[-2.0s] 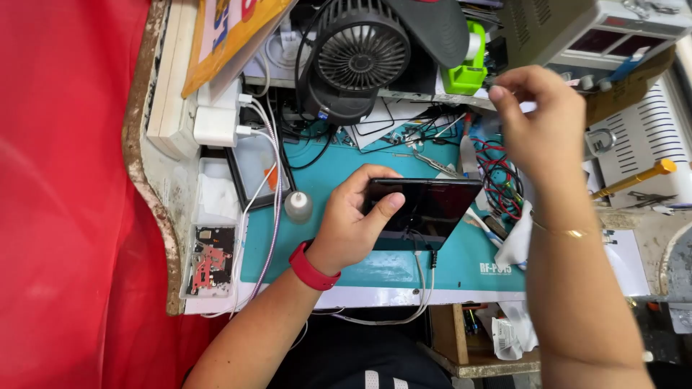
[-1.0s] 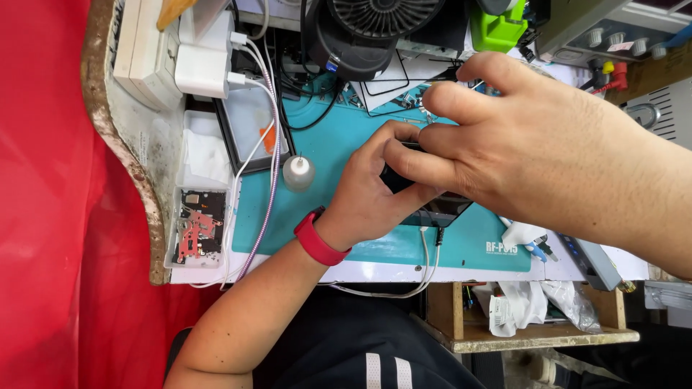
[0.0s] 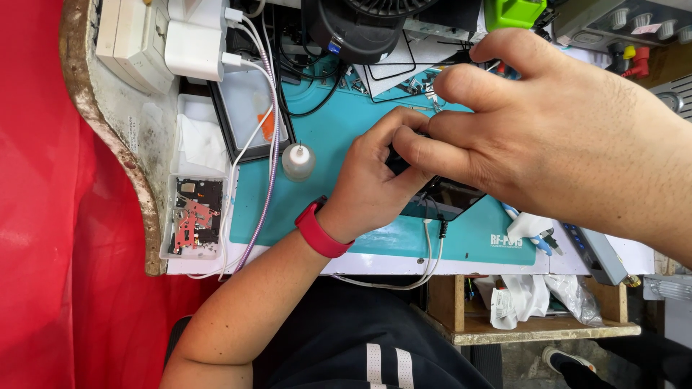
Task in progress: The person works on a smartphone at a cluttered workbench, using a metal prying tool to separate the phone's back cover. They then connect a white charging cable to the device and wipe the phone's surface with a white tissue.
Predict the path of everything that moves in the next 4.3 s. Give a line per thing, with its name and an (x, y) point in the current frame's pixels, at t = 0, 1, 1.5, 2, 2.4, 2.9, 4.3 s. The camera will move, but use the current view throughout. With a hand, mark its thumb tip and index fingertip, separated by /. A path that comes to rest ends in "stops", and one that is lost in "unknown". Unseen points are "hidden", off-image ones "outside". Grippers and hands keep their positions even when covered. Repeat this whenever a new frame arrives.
black smartphone: (438, 192) (453, 178) (458, 184) (466, 189) (467, 181) (461, 177) (445, 183)
left hand: (435, 154)/(435, 135) (442, 156)/(426, 147) (450, 172)/(434, 156) (454, 193)/(433, 172) (449, 188)/(424, 158) (431, 155)/(430, 150) (425, 160)/(439, 112)
right hand: (468, 146)/(407, 130) (487, 182)/(488, 107) (471, 152)/(474, 154) (450, 165)/(457, 184) (447, 167)/(447, 164) outside (470, 138)/(409, 102)

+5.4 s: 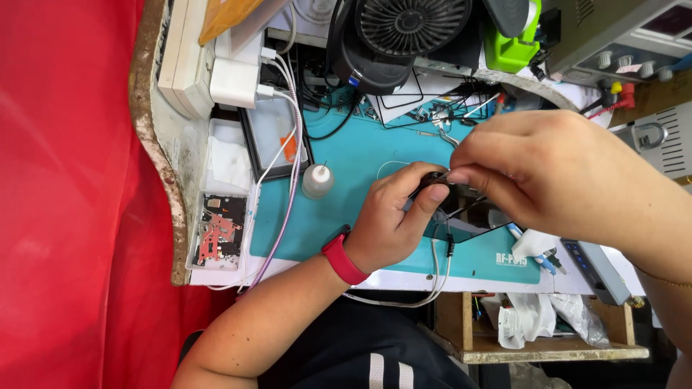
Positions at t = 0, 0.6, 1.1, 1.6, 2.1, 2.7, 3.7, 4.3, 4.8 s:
black smartphone: (460, 210) (479, 222) (463, 205) (452, 199) (454, 196) (460, 205) (486, 208) (485, 202) (485, 202)
left hand: (440, 190)/(449, 178) (445, 202)/(424, 170) (420, 177)/(418, 162) (411, 169)/(408, 154) (423, 177)/(406, 144) (444, 171)/(433, 150) (500, 212)/(482, 182) (523, 217)/(478, 179) (517, 203)/(482, 183)
right hand: (455, 176)/(467, 175) (440, 178)/(438, 190) (539, 23)/(556, 13) (534, 50)/(530, 62) (589, 99)/(589, 102) (492, 211)/(548, 167) (562, 208)/(571, 169) (556, 175)/(518, 170) (554, 174)/(524, 168)

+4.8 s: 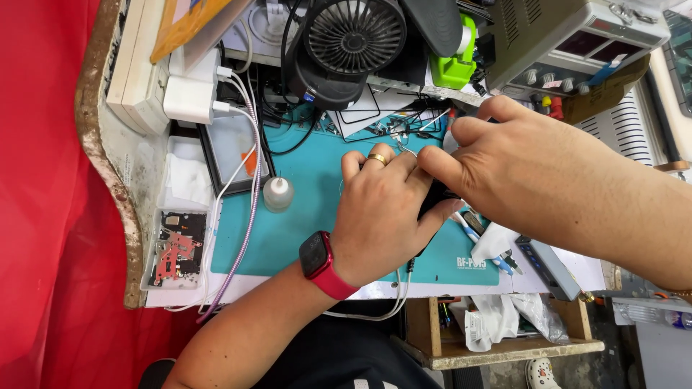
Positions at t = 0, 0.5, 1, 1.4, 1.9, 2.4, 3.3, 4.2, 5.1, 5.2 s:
black smartphone: (432, 203) (437, 207) (450, 211) (453, 229) (409, 208) (414, 217) (406, 223) (376, 221) (400, 220) (403, 220)
left hand: (460, 203)/(428, 186) (457, 194)/(433, 180) (467, 217)/(435, 210) (475, 235)/(437, 229) (396, 164)/(386, 170) (374, 200)/(372, 204) (367, 212)/(374, 207) (383, 230)/(369, 185) (368, 213)/(368, 207) (369, 214)/(368, 206)
right hand: (493, 176)/(465, 171) (487, 171)/(461, 167) (473, 206)/(478, 210) (444, 222)/(477, 208) (457, 224)/(439, 210) (498, 177)/(457, 165) (465, 71)/(467, 77) (391, 192)/(344, 174) (373, 194)/(363, 175) (372, 197)/(366, 176)

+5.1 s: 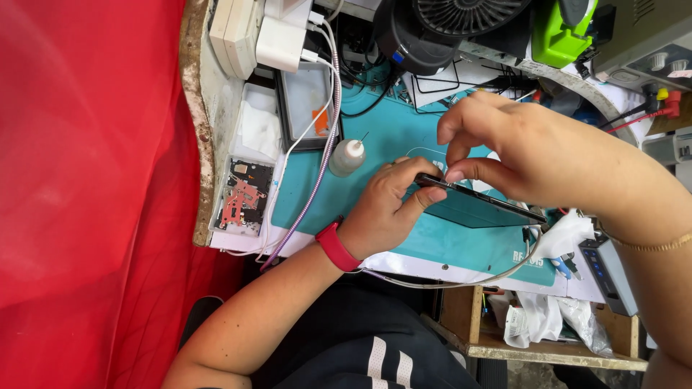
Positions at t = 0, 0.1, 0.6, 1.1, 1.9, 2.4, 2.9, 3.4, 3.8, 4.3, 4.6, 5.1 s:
black smartphone: (478, 203) (480, 204) (486, 203) (489, 206) (496, 201) (486, 204) (477, 197) (467, 196) (479, 203) (492, 206) (496, 209) (480, 230)
left hand: (444, 191)/(441, 185) (444, 192)/(441, 184) (451, 188)/(447, 164) (454, 183)/(456, 176) (467, 189)/(467, 168) (464, 189)/(458, 177) (472, 194)/(455, 158) (493, 205)/(460, 172) (493, 194)/(461, 179) (490, 206)/(473, 184) (491, 211)/(468, 198) (463, 241)/(433, 185)
right hand: (455, 172)/(449, 149) (449, 175)/(447, 151) (472, 132)/(469, 124) (596, 23)/(621, 11) (595, 126)/(597, 136) (543, 192)/(532, 149) (512, 195)/(499, 166) (522, 182)/(468, 160) (500, 186)/(478, 153) (499, 195)/(499, 198) (491, 190)/(493, 207) (453, 218)/(469, 217)

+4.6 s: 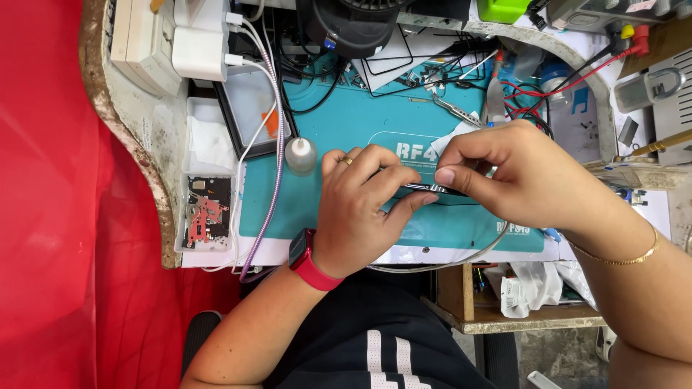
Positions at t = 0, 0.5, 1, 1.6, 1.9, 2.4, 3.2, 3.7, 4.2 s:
black smartphone: (443, 192) (428, 217) (394, 219) (388, 215) (424, 209) (455, 192) (456, 186) (459, 181) (447, 180)
left hand: (439, 195)/(414, 185) (420, 228)/(364, 180) (384, 229)/(354, 233) (403, 237)/(350, 213) (424, 219)/(399, 182) (432, 188)/(437, 162) (440, 169)/(437, 172) (432, 173)/(445, 154) (469, 185)/(443, 143)
right hand: (438, 172)/(444, 189) (414, 205)/(430, 201) (398, 266)/(366, 234) (399, 257)/(358, 229) (448, 186)/(447, 155) outside (530, 16)/(535, 19) (507, 172)/(487, 119) (491, 159)/(428, 119)

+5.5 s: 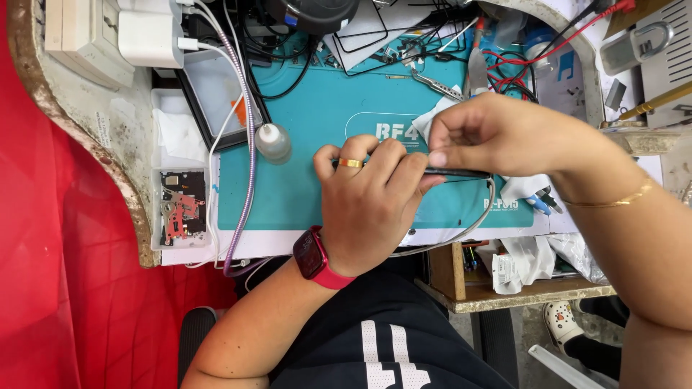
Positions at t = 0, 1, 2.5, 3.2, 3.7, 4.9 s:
black smartphone: (430, 172) (454, 171) (448, 143) (443, 146) (442, 177) (417, 205)
white charging cable: (458, 237) (458, 237) (471, 239) (481, 237) (451, 254) (429, 275)
left hand: (446, 172)/(417, 172) (437, 160)/(441, 162) (483, 155)/(441, 139) (496, 141)/(446, 140) (421, 170)/(419, 120) (377, 200)/(349, 182)
right hand: (431, 163)/(447, 168) outside (503, 146)/(525, 124) (516, 148)/(526, 112) (481, 174)/(483, 166) (380, 198)/(378, 166)

